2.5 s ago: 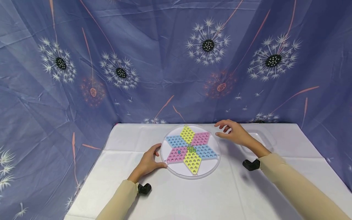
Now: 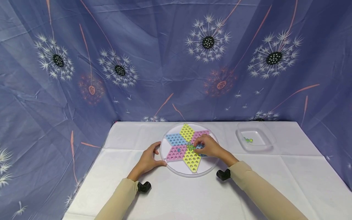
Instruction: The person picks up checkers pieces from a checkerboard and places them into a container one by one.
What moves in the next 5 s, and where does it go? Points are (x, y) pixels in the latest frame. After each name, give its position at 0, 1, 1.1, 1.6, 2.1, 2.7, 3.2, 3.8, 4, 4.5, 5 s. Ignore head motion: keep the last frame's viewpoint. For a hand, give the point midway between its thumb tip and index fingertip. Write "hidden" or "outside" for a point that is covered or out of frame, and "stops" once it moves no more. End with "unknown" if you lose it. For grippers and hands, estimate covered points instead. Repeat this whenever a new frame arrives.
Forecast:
green glass marble: (194, 148) (194, 147) (194, 145) (193, 137) (192, 134) (192, 133) (201, 131) (222, 127) (229, 127) (241, 126) (246, 128)
right hand: (198, 150) (197, 148) (197, 147) (197, 138) (195, 136) (195, 135) (205, 132) (225, 129) (232, 127) (244, 127) (248, 128)

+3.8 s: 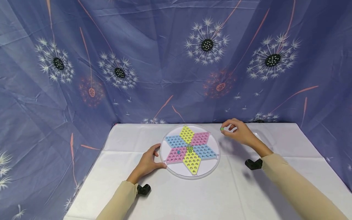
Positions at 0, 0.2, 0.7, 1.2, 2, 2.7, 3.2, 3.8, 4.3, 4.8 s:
green glass marble: (222, 129) (228, 129) (240, 128) (245, 129) (245, 131) (244, 136) hidden hidden hidden hidden
right hand: (225, 130) (231, 129) (243, 129) (248, 130) (248, 131) (247, 130) (247, 129) (246, 128) (241, 127) (232, 127)

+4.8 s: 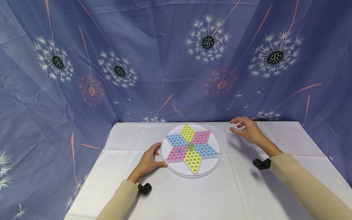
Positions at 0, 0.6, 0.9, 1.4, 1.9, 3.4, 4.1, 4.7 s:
yellow-green glass marble: (192, 149) (192, 149) (192, 149) (192, 149) (192, 149) (191, 147) (192, 146) (191, 140)
right hand: (234, 126) (218, 131) (209, 134) (198, 139) (196, 141) (196, 147) (196, 147) (195, 141)

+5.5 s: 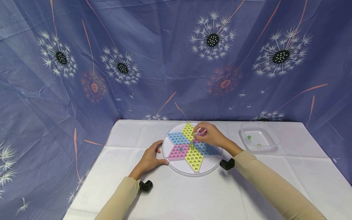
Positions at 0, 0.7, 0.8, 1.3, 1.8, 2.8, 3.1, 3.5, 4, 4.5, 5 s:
yellow-green glass marble: (194, 134) (204, 132) (207, 131) (229, 128) (247, 126) (253, 127) (253, 128) (252, 128) hidden hidden hidden
right hand: (197, 136) (207, 134) (211, 133) (232, 129) (251, 128) (257, 128) (256, 128) (255, 128) (254, 127) stops

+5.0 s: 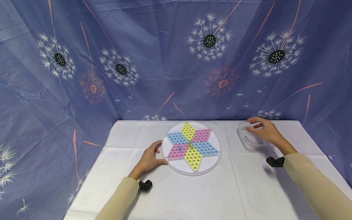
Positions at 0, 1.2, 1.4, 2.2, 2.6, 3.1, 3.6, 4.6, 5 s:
right hand: (250, 124) (221, 120) (215, 121) (199, 125) (195, 133) (192, 139) (193, 142) (194, 143) (193, 138)

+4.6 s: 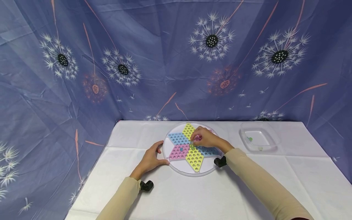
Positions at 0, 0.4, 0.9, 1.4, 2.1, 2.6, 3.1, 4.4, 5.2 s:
clear glass marble: (191, 142) (191, 138) (193, 130) (193, 129) (203, 128) (220, 126) (239, 125) (250, 127) (249, 128)
right hand: (195, 143) (195, 139) (195, 132) (196, 132) (206, 129) (223, 127) (242, 125) (253, 128) (252, 129)

